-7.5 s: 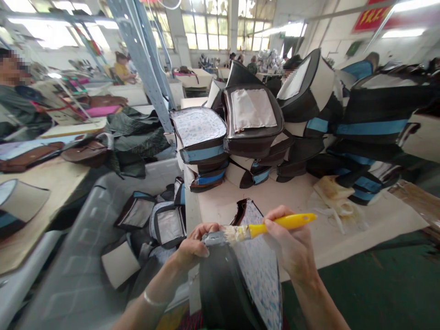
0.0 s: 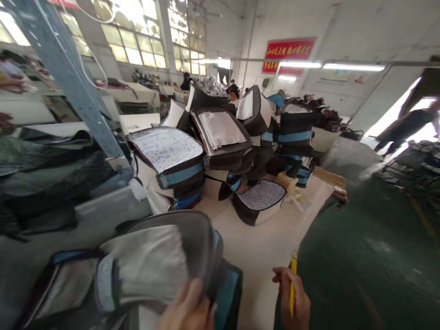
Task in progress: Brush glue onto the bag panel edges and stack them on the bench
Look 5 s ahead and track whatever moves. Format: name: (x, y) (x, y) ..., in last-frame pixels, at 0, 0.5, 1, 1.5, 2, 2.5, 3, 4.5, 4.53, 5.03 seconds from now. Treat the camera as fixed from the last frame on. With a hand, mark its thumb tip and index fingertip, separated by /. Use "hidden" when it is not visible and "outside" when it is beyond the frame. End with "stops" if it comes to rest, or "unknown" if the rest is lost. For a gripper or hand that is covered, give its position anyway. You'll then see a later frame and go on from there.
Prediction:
yellow-handled glue brush: (293, 280) (280, 246) (261, 232) (278, 238) (311, 257) (325, 255) (315, 260) (311, 253) (306, 254) (353, 247)
black bag panel with blue stripe and silver pocket: hidden (222, 240) (229, 232) (225, 277) (250, 263) (226, 278) (227, 282) (227, 284) (226, 284) (274, 280)
black bag panel with blue stripe and silver pocket: hidden (193, 277) (202, 279) (202, 279) (202, 279) hidden hidden hidden hidden hidden
right hand: (283, 278)/(277, 272) (273, 255)/(271, 246) (260, 245)/(253, 243) (269, 249)/(267, 248) (291, 260)/(300, 261) (325, 254)/(313, 244) (305, 253)/(299, 255) (308, 247)/(304, 250) (307, 247)/(303, 251) (351, 242)/(347, 242)

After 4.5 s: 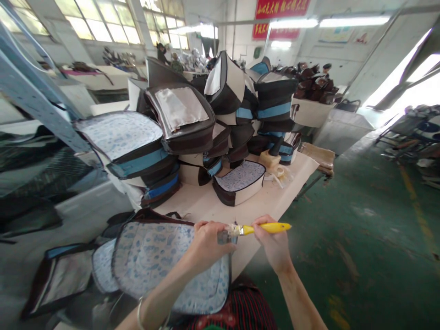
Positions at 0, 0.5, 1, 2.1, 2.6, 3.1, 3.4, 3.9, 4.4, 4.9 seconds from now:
yellow-handled glue brush: (258, 229) (294, 218) (228, 223) (241, 216) (250, 219) (251, 229) (273, 218) (249, 228) (263, 223) (260, 217)
black bag panel with blue stripe and silver pocket: (173, 264) (196, 259) (174, 278) (180, 266) (187, 252) (183, 241) (181, 250) stops
left hand: (234, 246)/(230, 241) (202, 222)/(201, 217) (153, 244)/(153, 236) (153, 218)/(161, 223) (155, 224)/(178, 209) (221, 212)/(220, 211) (225, 210)/(224, 210) (224, 214)/(227, 219) (225, 216)/(227, 222) (231, 227)/(223, 231)
right hand: (258, 223)/(256, 226) (293, 214)/(290, 215) (227, 216)/(227, 220) (232, 217)/(230, 211) (238, 218)/(245, 224) (240, 230)/(242, 228) (273, 220)/(266, 207) (246, 225)/(243, 227) (256, 219)/(253, 221) (258, 214)/(255, 216)

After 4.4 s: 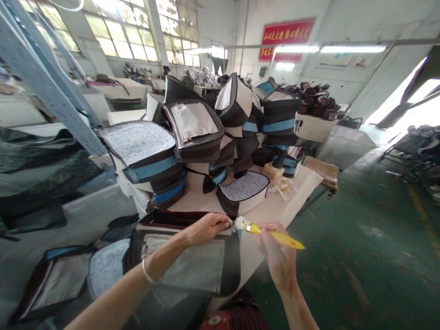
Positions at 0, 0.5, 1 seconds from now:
yellow-handled glue brush: (268, 234) (265, 228) (261, 229)
left hand: (231, 225)/(232, 231) (236, 236)/(229, 240) (235, 247)/(231, 244)

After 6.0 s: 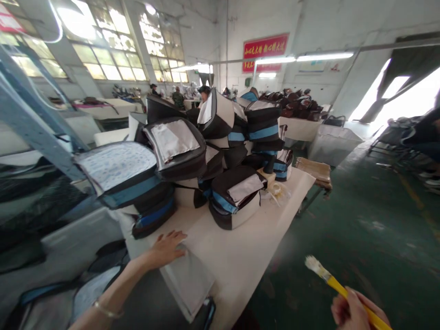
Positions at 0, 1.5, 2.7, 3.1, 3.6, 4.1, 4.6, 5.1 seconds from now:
yellow-handled glue brush: (346, 295) (272, 269) (247, 267) (204, 277) (204, 263) (226, 253) (233, 256) (233, 249)
black bag panel with blue stripe and silver pocket: (180, 284) (159, 304) (156, 325) (157, 326) (160, 324) (160, 322) (163, 320) (165, 318)
left hand: (183, 248)/(187, 235) (182, 269)/(185, 262) (190, 282)/(191, 279) (189, 270)/(197, 269) (191, 264)/(195, 267) (203, 278)/(198, 274) (204, 280)/(204, 273) (200, 280)/(198, 270)
right hand: (348, 284)/(354, 290) (266, 262)/(265, 267) (245, 268)/(244, 264) (190, 279)/(195, 280) (192, 261)/(197, 262) (222, 248)/(226, 250) (221, 254)/(220, 256) (225, 243)/(225, 246)

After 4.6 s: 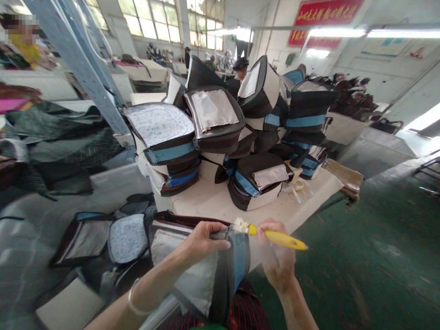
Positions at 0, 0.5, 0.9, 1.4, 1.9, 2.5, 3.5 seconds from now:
yellow-handled glue brush: (269, 235) (267, 229) (272, 227) (292, 232) (257, 242) (250, 256) (251, 233)
black bag panel with blue stripe and silver pocket: (198, 266) (199, 265) (203, 264) (223, 270) (207, 278) (203, 278) (194, 255)
left hand: (235, 247)/(232, 241) (230, 246)/(227, 237) (229, 249)/(229, 240) (200, 253)/(197, 235) (174, 258)/(174, 244) (167, 263)/(168, 250) (157, 231)/(159, 239)
right hand: (257, 230)/(255, 231) (259, 222)/(258, 224) (264, 223)/(264, 227) (289, 228)/(285, 226) (254, 243)/(252, 239) (251, 250)/(248, 256) (255, 228)/(251, 235)

